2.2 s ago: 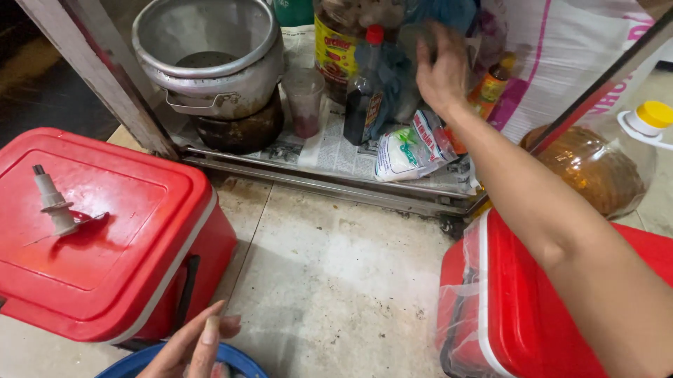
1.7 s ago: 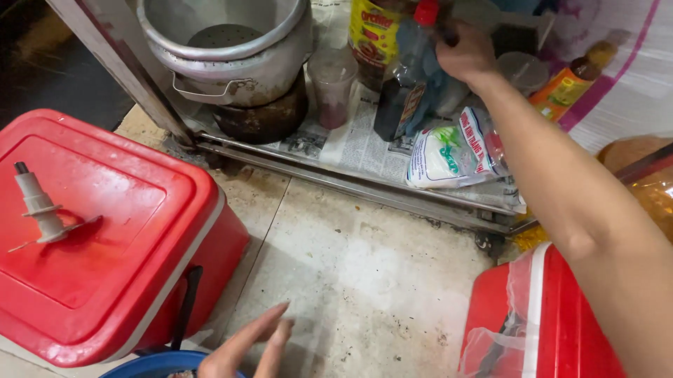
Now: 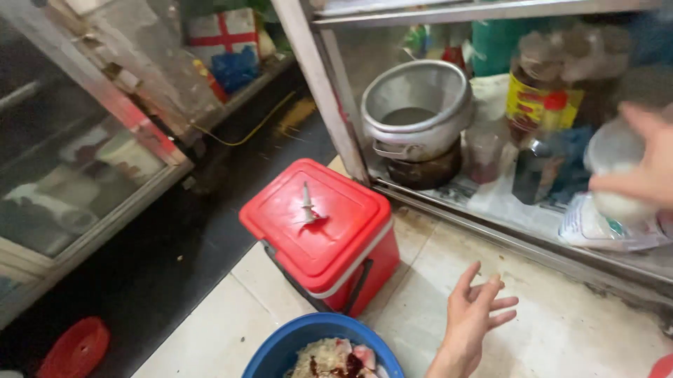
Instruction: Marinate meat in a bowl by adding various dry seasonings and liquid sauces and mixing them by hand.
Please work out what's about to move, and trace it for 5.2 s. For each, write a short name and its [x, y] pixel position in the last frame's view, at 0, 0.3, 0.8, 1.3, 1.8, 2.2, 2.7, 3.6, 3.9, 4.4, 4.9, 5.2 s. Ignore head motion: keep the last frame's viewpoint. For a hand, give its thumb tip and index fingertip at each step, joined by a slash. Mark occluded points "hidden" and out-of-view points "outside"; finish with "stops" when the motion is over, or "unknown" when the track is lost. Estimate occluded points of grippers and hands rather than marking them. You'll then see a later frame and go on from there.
clear plastic cup of white granules: [626, 178] [416, 314] [313, 377] outside outside outside outside outside outside outside outside outside
clear round plastic lid: [620, 147] [408, 281] outside [323, 337] outside outside outside outside outside outside outside [275, 376]
left hand: [496, 280]/[474, 263] [371, 313]/[402, 289] outside/[300, 365] outside outside outside outside outside outside outside outside outside
right hand: [585, 202]/[604, 129] [398, 321]/[392, 248] outside/[257, 355] [295, 321]/[289, 319] outside outside outside outside outside outside outside outside

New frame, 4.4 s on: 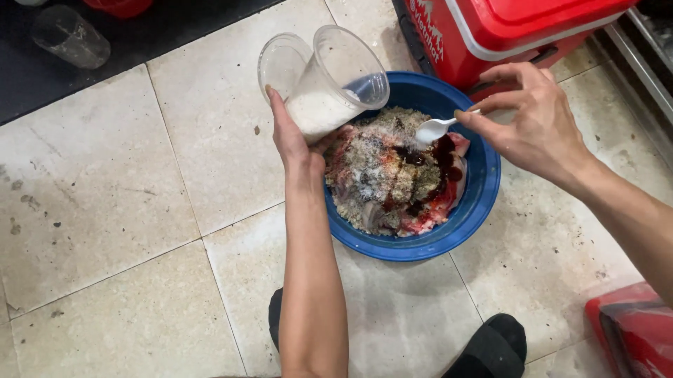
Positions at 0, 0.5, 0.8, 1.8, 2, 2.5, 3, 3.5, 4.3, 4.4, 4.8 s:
clear plastic cup of white granules: [333, 89] [396, 113] [412, 110] [329, 89] [340, 88] [391, 112] [367, 109] [348, 94] [470, 131] [483, 126] [519, 140]
clear round plastic lid: [286, 67] [355, 52] [375, 54] [282, 73] [292, 68] [349, 61] [327, 70] [300, 68] [520, 67] [570, 48] [547, 117]
small white plastic spoon: [442, 126] [410, 101] [419, 108] [446, 131] [451, 111] [428, 106] [426, 104] [443, 108] [453, 163] [466, 158] hidden
left hand: [266, 91]/[297, 89] [332, 77]/[343, 82] [353, 75]/[367, 83] [266, 95]/[296, 96] [275, 93]/[304, 93] [325, 87]/[341, 92] [302, 93]/[330, 99] [282, 94]/[309, 93] [436, 102]/[485, 119] [443, 108]/[480, 123] [460, 118]/[489, 131]
right hand: [462, 120]/[473, 111] [438, 104]/[450, 99] [430, 114]/[427, 116] [481, 120]/[488, 121] [471, 122]/[481, 112] [455, 105]/[466, 104] [475, 94]/[471, 96] [477, 108]/[489, 106] [596, 49]/[492, 54] [638, 61]/[540, 20] [523, 186]/[522, 91]

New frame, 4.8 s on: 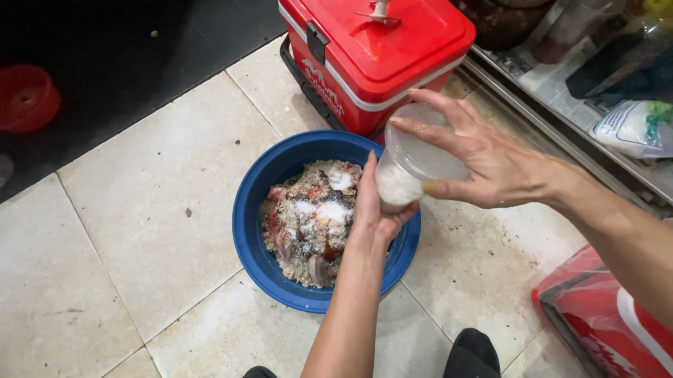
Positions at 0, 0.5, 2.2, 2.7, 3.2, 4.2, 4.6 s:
clear plastic cup of white granules: [412, 166] [552, 152] outside outside outside hidden hidden
clear round plastic lid: [429, 141] [555, 138] outside outside outside hidden hidden
clear plastic cup of pale yellow powder: hidden hidden hidden hidden outside [371, 150] [366, 145]
clear round plastic lid: hidden hidden hidden hidden outside [373, 121] [402, 33]
left hand: [370, 153]/[399, 157] [437, 164]/[461, 178] unknown
right hand: [427, 203]/[398, 128] [552, 178]/[540, 98] outside outside outside [366, 184]/[341, 105] [378, 76]/[374, 11]

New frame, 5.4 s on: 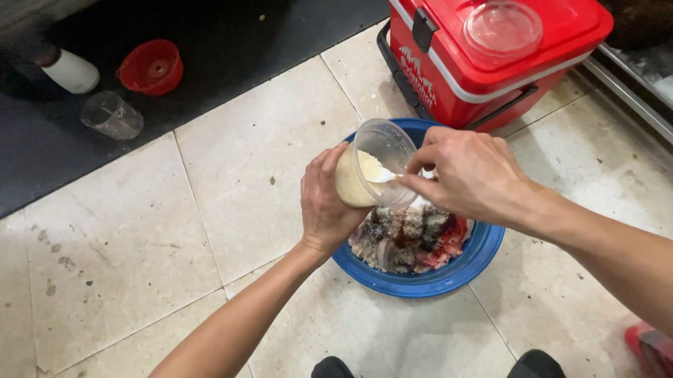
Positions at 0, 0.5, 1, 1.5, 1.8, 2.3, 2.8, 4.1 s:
clear plastic cup of pale yellow powder: [371, 168] [378, 180] [382, 186] [327, 175] [346, 180] [391, 192] [328, 179] [383, 193]
small white plastic spoon: [387, 176] [394, 172] [395, 178] [431, 154] [435, 151] [401, 196] [410, 186] [409, 187]
left hand: [380, 197]/[346, 145] [383, 209]/[348, 157] [387, 216]/[351, 163] [349, 204]/[296, 159] [358, 208]/[315, 159] [392, 226]/[366, 164] [350, 214]/[302, 164] [391, 228]/[355, 165]
right hand: [402, 184]/[419, 171] [415, 162]/[422, 165] [419, 161]/[421, 178] [455, 148]/[460, 148] [463, 148]/[467, 147] [413, 182]/[414, 198] [436, 166]/[440, 177] [435, 169]/[436, 185]

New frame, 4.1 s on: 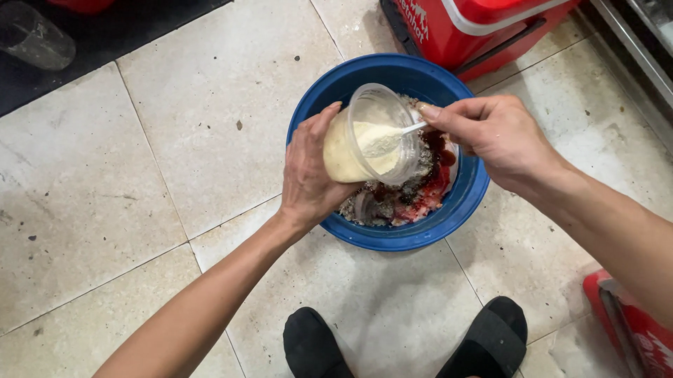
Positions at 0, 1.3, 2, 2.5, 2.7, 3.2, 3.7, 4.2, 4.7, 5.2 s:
clear plastic cup of pale yellow powder: [368, 140] [390, 142] [380, 134] [354, 71] [347, 71] [352, 77] [354, 81] [309, 95] [368, 87] [385, 75]
small white plastic spoon: [397, 133] [402, 145] [403, 121] [369, 67] [365, 65] [369, 64] [375, 67] [420, 106] [367, 78] [384, 63]
left hand: [375, 179]/[336, 105] [385, 178]/[364, 106] [379, 177]/[351, 100] [375, 119]/[313, 40] [370, 116]/[300, 40] [374, 125]/[309, 44] [372, 129]/[310, 50] [339, 138]/[268, 67] [389, 131]/[338, 56] [415, 113]/[359, 45]
right hand: [430, 112]/[428, 131] [416, 131]/[415, 146] [441, 101]/[444, 122] [405, 41]/[405, 63] [402, 35]/[404, 57] [404, 34]/[407, 57] [414, 39]/[415, 63] [447, 105]/[449, 102] [394, 34]/[405, 2] outside

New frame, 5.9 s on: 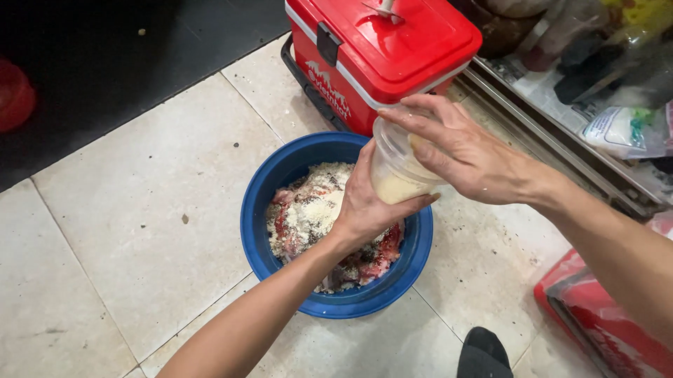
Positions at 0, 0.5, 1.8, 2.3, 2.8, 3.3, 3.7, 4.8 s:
clear plastic cup of pale yellow powder: [405, 163] [513, 153] outside hidden hidden hidden outside outside
clear round plastic lid: [412, 142] [476, 153] outside hidden hidden hidden outside hidden
raw meat with seasonings: [328, 226] [328, 226] [328, 226] [328, 226] [344, 221] [334, 220] [336, 233] [338, 232]
left hand: [430, 200]/[384, 130] [487, 221]/[453, 142] unknown
right hand: [418, 152]/[385, 113] [465, 166]/[446, 127] outside [442, 207]/[418, 174] [340, 196]/[320, 179] [330, 243]/[302, 226] [337, 196]/[328, 184] [359, 205]/[348, 185]

